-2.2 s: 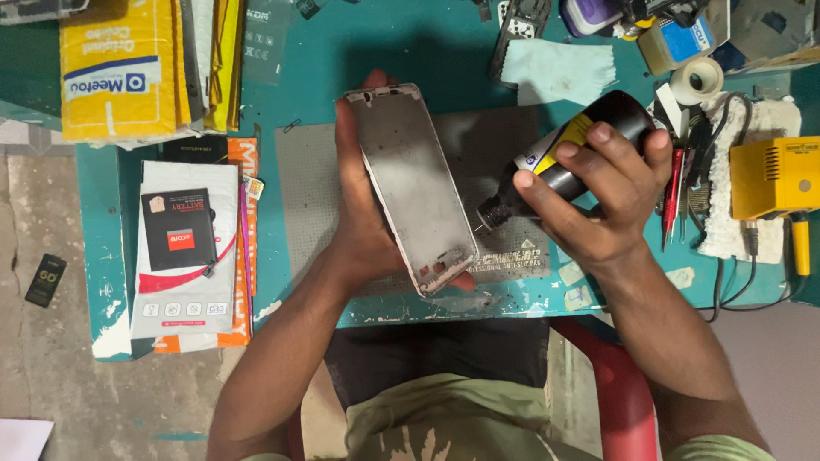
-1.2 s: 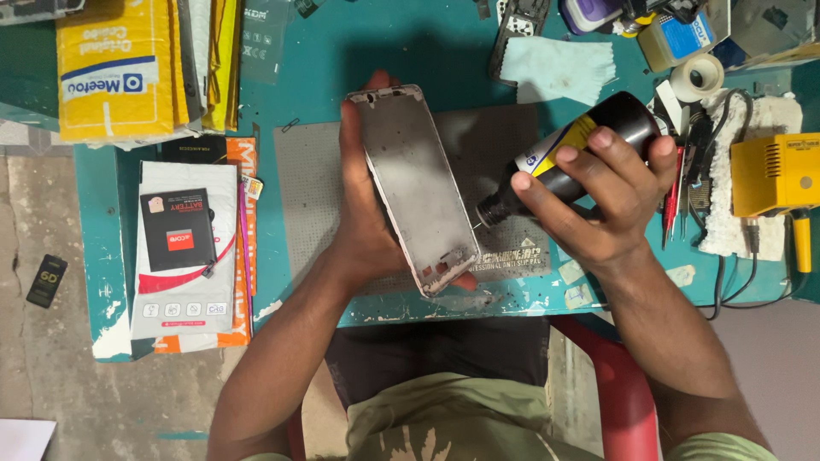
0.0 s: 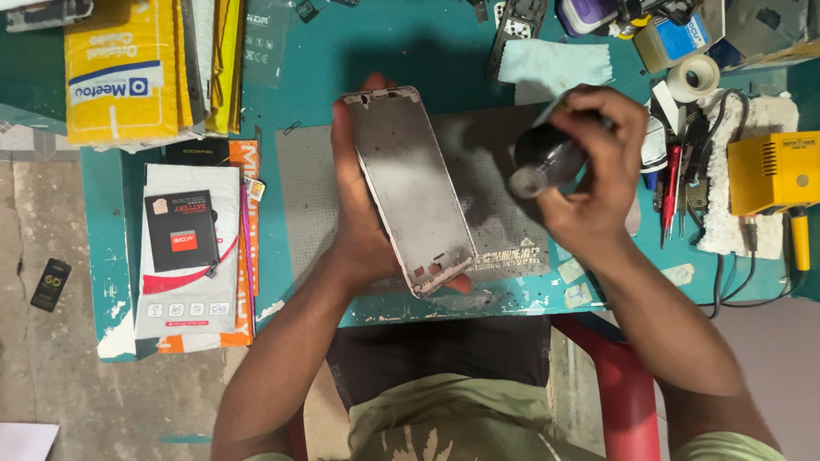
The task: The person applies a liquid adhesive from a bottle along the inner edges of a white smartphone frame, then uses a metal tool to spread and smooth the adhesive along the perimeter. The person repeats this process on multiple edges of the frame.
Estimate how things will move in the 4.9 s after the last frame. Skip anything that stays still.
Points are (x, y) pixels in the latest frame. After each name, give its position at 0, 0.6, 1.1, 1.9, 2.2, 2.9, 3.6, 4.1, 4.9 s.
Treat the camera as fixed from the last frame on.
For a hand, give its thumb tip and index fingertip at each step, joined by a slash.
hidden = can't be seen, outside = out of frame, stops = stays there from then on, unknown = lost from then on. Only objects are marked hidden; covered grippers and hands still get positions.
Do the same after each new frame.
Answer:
white smartphone frame: (410, 188) (411, 187) (414, 191) (418, 191) (419, 191) (421, 191) (423, 191) (424, 191) (437, 206)
black adhesive bottle: (559, 147) (562, 150) (565, 155) (568, 155) (570, 157) (574, 158) (576, 158) stops
left hand: (467, 292)/(337, 118) (470, 289)/(337, 117) (470, 291)/(352, 114) (471, 294)/(363, 114) unknown
right hand: (528, 162)/(557, 118) (516, 166)/(545, 143) (524, 167)/(508, 175) (515, 177)/(505, 182) (523, 173)/(506, 183) (527, 172)/(505, 187) (534, 174)/(506, 186) (530, 173)/(504, 183) (528, 167)/(507, 177)

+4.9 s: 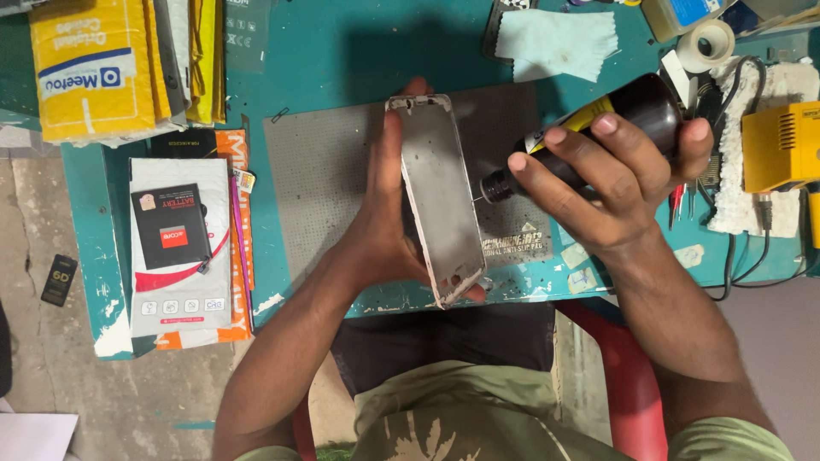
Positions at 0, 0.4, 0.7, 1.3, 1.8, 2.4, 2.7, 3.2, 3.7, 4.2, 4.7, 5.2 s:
white smartphone frame: (437, 196) (450, 209) (454, 216) (462, 226) (466, 234) (469, 241) (469, 244) (468, 244) (415, 187) (401, 180) (390, 173) (371, 162)
black adhesive bottle: (587, 136) (598, 130) (601, 127) (614, 119) (621, 109) (628, 100) (630, 98) (630, 93) (593, 138) (576, 149) (567, 155) (566, 157)
left hand: (477, 301)/(392, 112) (475, 315)/(408, 128) (476, 319)/(417, 129) (472, 333)/(429, 147) (473, 343)/(441, 153) (470, 350)/(451, 159) (469, 354)/(454, 163) (469, 354)/(448, 164) (469, 294)/(347, 109) (465, 283)/(320, 103) (461, 275)/(306, 100) (458, 255)/(277, 107)
right hand: (534, 153)/(511, 164) (537, 151)/(521, 157) (539, 148)/(523, 154) (541, 138)/(530, 146) (557, 126)/(543, 129) (551, 113)/(547, 120) (548, 105)/(555, 116) (544, 100)/(549, 109) (538, 156)/(530, 168) (521, 170)/(511, 186) (519, 171)/(503, 189) (515, 173)/(501, 191)

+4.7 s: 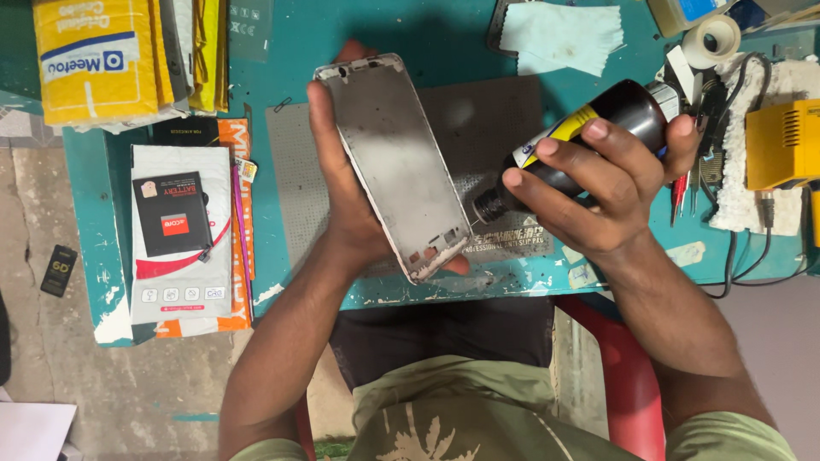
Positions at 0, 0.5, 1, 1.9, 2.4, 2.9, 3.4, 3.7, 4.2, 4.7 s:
white smartphone frame: (395, 165) (377, 155) (373, 146) (384, 168) (390, 183) (395, 186) (396, 187) (395, 188) (379, 170) (381, 169)
black adhesive bottle: (573, 150) (571, 151) (606, 96) (717, 28) (717, 28) (717, 28) (717, 28) (717, 28) hidden hidden
metal tweezers: (694, 183) (694, 183) (694, 183) (694, 183) (758, 160) (797, 153) outside outside (555, 234) (512, 281)
left hand: (465, 269)/(313, 91) (462, 249)/(283, 98) (458, 233)/(281, 105) (422, 253)/(331, 86) (418, 264)/(351, 104) (421, 266)/(357, 108) (421, 270)/(359, 114) (420, 268)/(358, 112) (416, 250)/(332, 100) (411, 253)/(342, 101)
right hand: (524, 166)/(508, 183) (520, 168)/(506, 185) (552, 118)/(618, 50) outside (732, 189)/(751, 178) (780, 191)/(796, 183) (810, 179)/(819, 178) outside (512, 239)/(507, 216) (486, 269)/(484, 236)

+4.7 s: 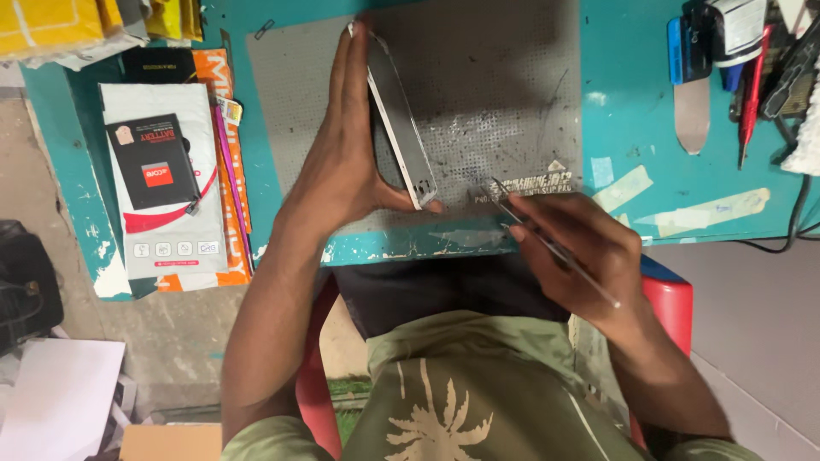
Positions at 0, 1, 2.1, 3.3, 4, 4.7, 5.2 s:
metal tweezers: (553, 245) (490, 256) (481, 250) (467, 188) (537, 184) outside outside
left hand: (430, 214)/(351, 33) (424, 212)/(344, 35) (430, 209)/(364, 30) (428, 209)/(357, 32) (425, 240)/(367, 37) (430, 238)/(378, 36) (432, 236)/(380, 39)
right hand: (517, 230)/(518, 193) (466, 231)/(462, 212) (458, 230)/(454, 210) (440, 175)/(430, 147) (492, 178)/(491, 152) (431, 40)/outside (418, 39)/outside

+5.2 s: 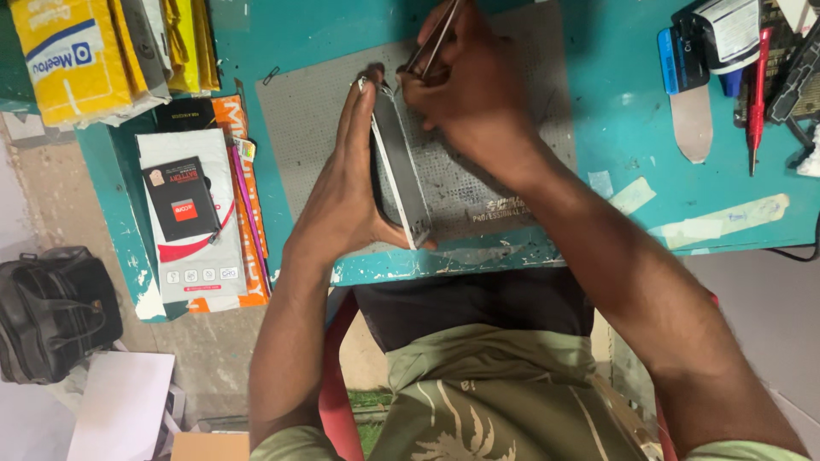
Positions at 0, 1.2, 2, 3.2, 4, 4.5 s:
metal tweezers: (436, 38) (459, 77) (478, 144) (501, 162) (507, 157) (512, 179)
left hand: (431, 259)/(361, 86) (431, 260)/(362, 89) (434, 257)/(359, 91) (433, 244)/(355, 86) (442, 241)/(361, 99) (437, 240)/(337, 97)
right hand: (399, 80)/(426, 36) (418, 127)/(443, 94) (436, 189)/(458, 163) (451, 214)/(470, 186) (454, 214)/(473, 181) (478, 216)/(490, 173)

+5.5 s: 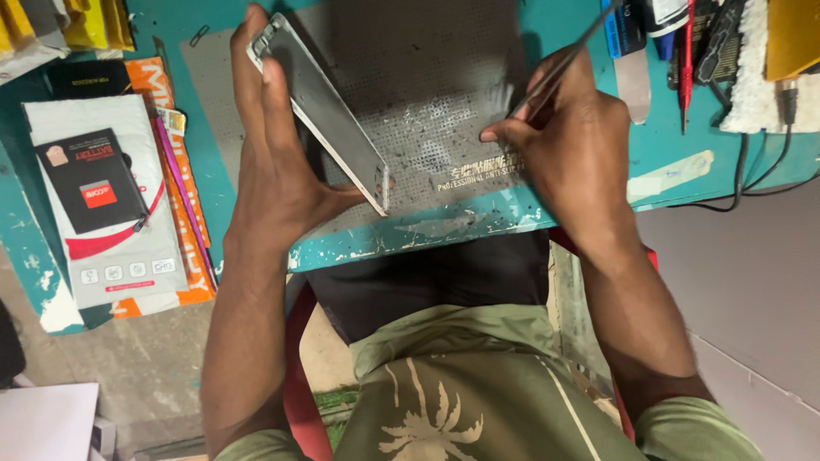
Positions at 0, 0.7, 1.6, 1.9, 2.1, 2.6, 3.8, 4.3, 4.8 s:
white smartphone frame: (324, 113) (333, 147) (350, 202) (305, 216) (290, 243) (299, 281) (304, 275) (309, 271) (309, 270)
black adhesive bottle: hidden hidden hidden outside outside (465, 65) (472, 52) stops
metal tweezers: (557, 72) (564, 73) (476, 153) stops
left hand: (386, 185)/(266, 83) (345, 180)/(307, 155) (392, 258)/(315, 211) (330, 281)/(186, 187) (139, 254)/(187, 181) (352, 352)/(157, 289) (369, 340)/(171, 288) (375, 333)/(189, 285) (379, 333)/(195, 285)
right hand: (486, 119)/(538, 87) (523, 112)/(537, 109) unknown

